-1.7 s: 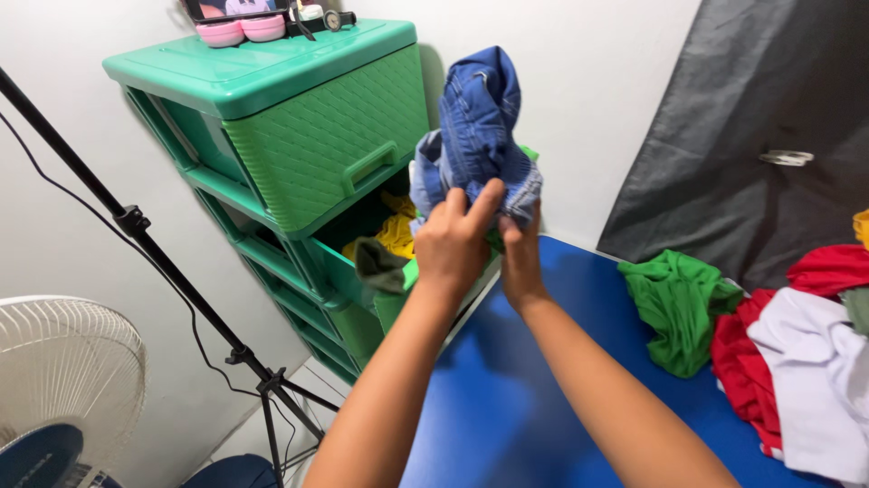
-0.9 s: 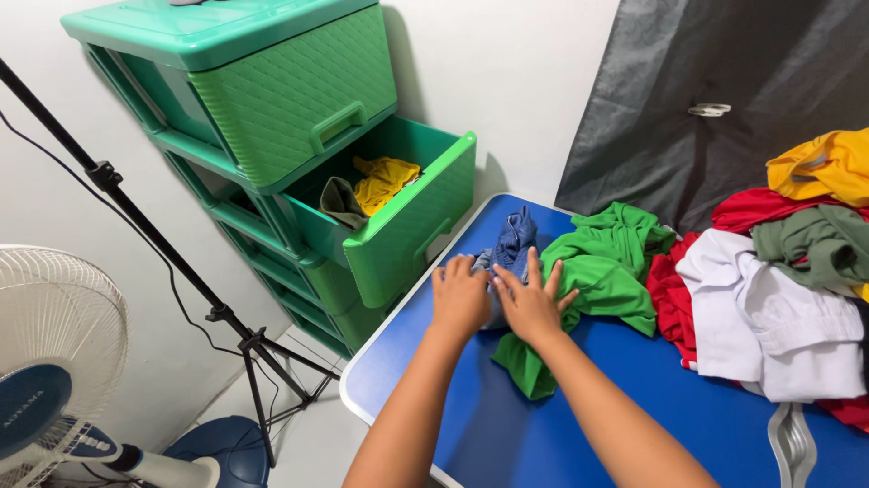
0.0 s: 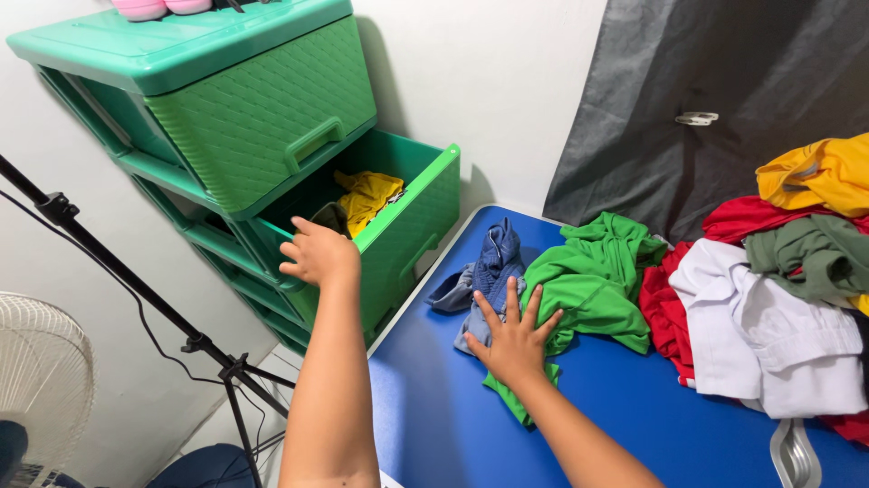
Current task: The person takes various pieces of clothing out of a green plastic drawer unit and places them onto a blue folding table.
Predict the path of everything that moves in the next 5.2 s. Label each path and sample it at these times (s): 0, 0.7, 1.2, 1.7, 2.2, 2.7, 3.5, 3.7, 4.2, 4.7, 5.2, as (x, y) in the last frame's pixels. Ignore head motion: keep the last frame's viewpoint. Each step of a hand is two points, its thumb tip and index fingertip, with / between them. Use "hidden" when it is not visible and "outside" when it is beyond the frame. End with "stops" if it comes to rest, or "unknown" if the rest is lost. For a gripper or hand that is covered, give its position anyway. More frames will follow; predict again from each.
dark olive and gray clothing: (327, 217) (344, 206) (403, 232) (388, 211) (415, 255) (404, 267) (419, 223) (449, 256) (480, 332) (475, 357) (484, 380)
left hand: (338, 236)/(304, 226) (407, 168)/(402, 159) (401, 224)/(365, 191) (367, 206)/(361, 197) (393, 206)/(378, 204) (390, 222)/(368, 218) (389, 210)/(387, 210) (432, 230)/(427, 231) (484, 304)/(476, 319) (478, 326)/(472, 304) (487, 350)/(467, 304)
right hand: (468, 338)/(477, 293) (467, 333)/(477, 289) (470, 334)/(479, 290) (471, 332)/(479, 289) (471, 332)/(480, 288) (471, 331)/(479, 289) (478, 321)/(481, 287) (494, 316)/(514, 281) (498, 330)/(511, 296) (492, 334)/(503, 311) (500, 338)/(515, 310)

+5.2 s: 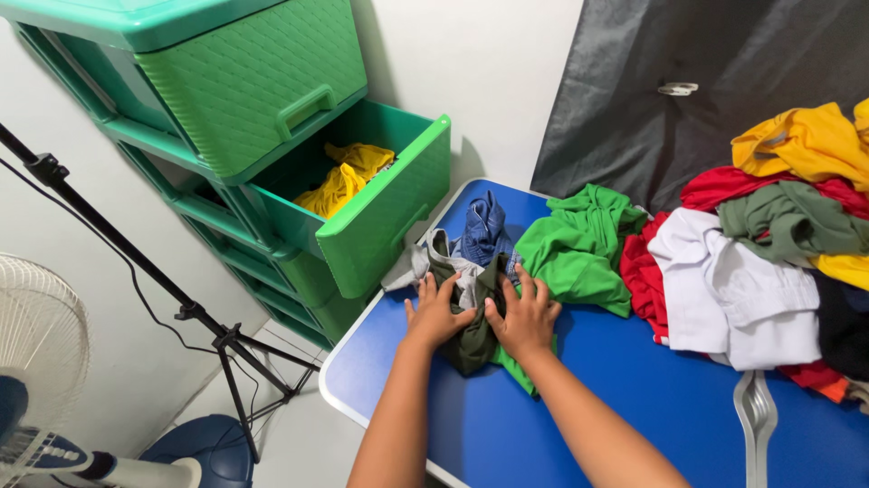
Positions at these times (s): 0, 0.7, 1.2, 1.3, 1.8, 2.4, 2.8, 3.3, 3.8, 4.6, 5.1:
blue denim garment: (485, 233) (485, 233) (493, 250) (492, 247) (450, 269) (442, 290) (379, 272) (384, 274) (411, 286) (695, 227) outside
bright green shirt: (559, 268) (562, 300) (560, 298) (562, 297) (546, 307) (539, 278) (454, 273) (454, 295) (470, 286) outside outside
dark olive and gray clothing: (468, 314) (460, 412) (464, 457) (464, 457) (464, 457) (464, 457) (464, 457) (445, 419) (489, 430) (843, 459) outside
left hand: (476, 315)/(457, 273) (463, 313)/(465, 288) (509, 291)/(492, 278) (507, 274)/(494, 261) (430, 278)/(417, 271) (422, 323)/(437, 297) (395, 298)/(384, 282) (431, 302)/(391, 289) (458, 307)/(438, 294) (819, 322)/(792, 279) outside
right hand: (487, 302)/(503, 277) (525, 310)/(532, 299) (515, 319)/(532, 303) (507, 316)/(538, 290) (494, 313)/(533, 269) (535, 253)/(547, 233) (435, 334)/(433, 324) (444, 315)/(493, 274) (477, 326)/(505, 291) outside outside

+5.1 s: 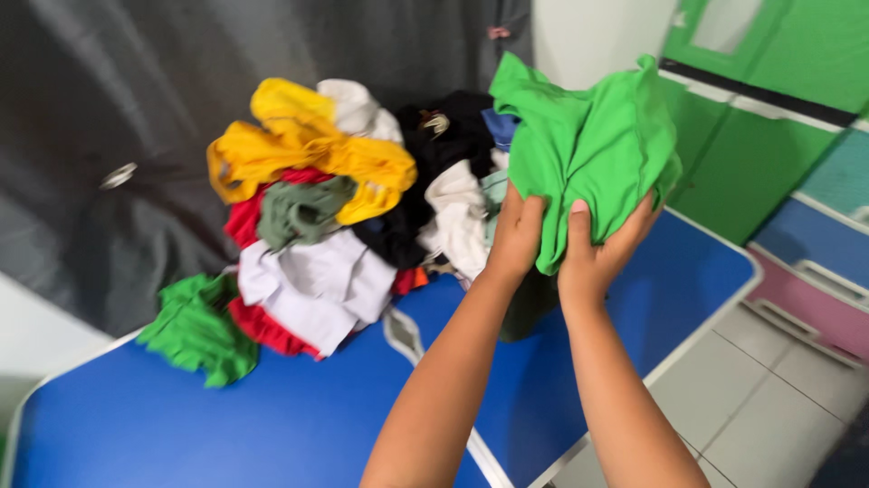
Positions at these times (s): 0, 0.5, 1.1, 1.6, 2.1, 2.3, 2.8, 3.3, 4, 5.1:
blue denim garment: (500, 129) (564, 219) (552, 233) (552, 233) (552, 233) hidden hidden hidden hidden hidden
bright green shirt: (591, 152) (641, 250) (633, 254) (633, 254) hidden hidden hidden hidden hidden hidden
dark olive and gray clothing: (527, 305) (574, 327) (542, 311) (542, 311) (542, 311) (542, 311) hidden hidden hidden hidden
left hand: (537, 197)/(528, 154) (581, 265)/(582, 237) (542, 229)/(531, 202) (343, 249)/(316, 224) (90, 371)/(37, 352) outside outside outside outside outside
right hand: (577, 207)/(649, 183) (585, 256)/(613, 238) (549, 237)/(574, 211) (346, 254)/(346, 216) (100, 375)/(69, 331) outside outside outside outside outside

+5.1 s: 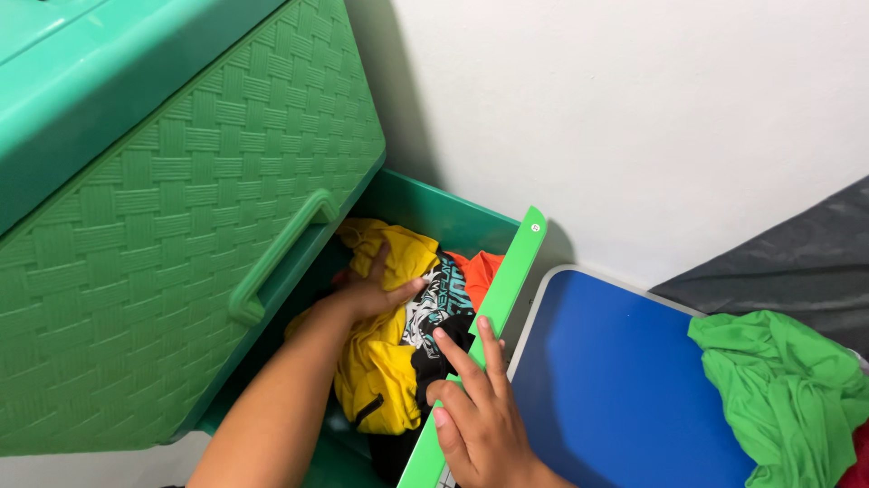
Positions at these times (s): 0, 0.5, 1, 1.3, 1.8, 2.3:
yellow, black and orange clothes bundle: (405, 325) (405, 328) (411, 321) (399, 297) (424, 244) (768, 375)
left hand: (418, 288)/(381, 247) (451, 338)/(441, 260) (444, 316)/(450, 274) (433, 293)/(429, 232) (474, 268)/(489, 172) (798, 429)/(798, 297)
right hand: (441, 410)/(436, 401) (444, 411)/(438, 405) (447, 409)/(437, 396) (454, 400)/(469, 335) (412, 354)/(514, 252) (715, 439)/outside

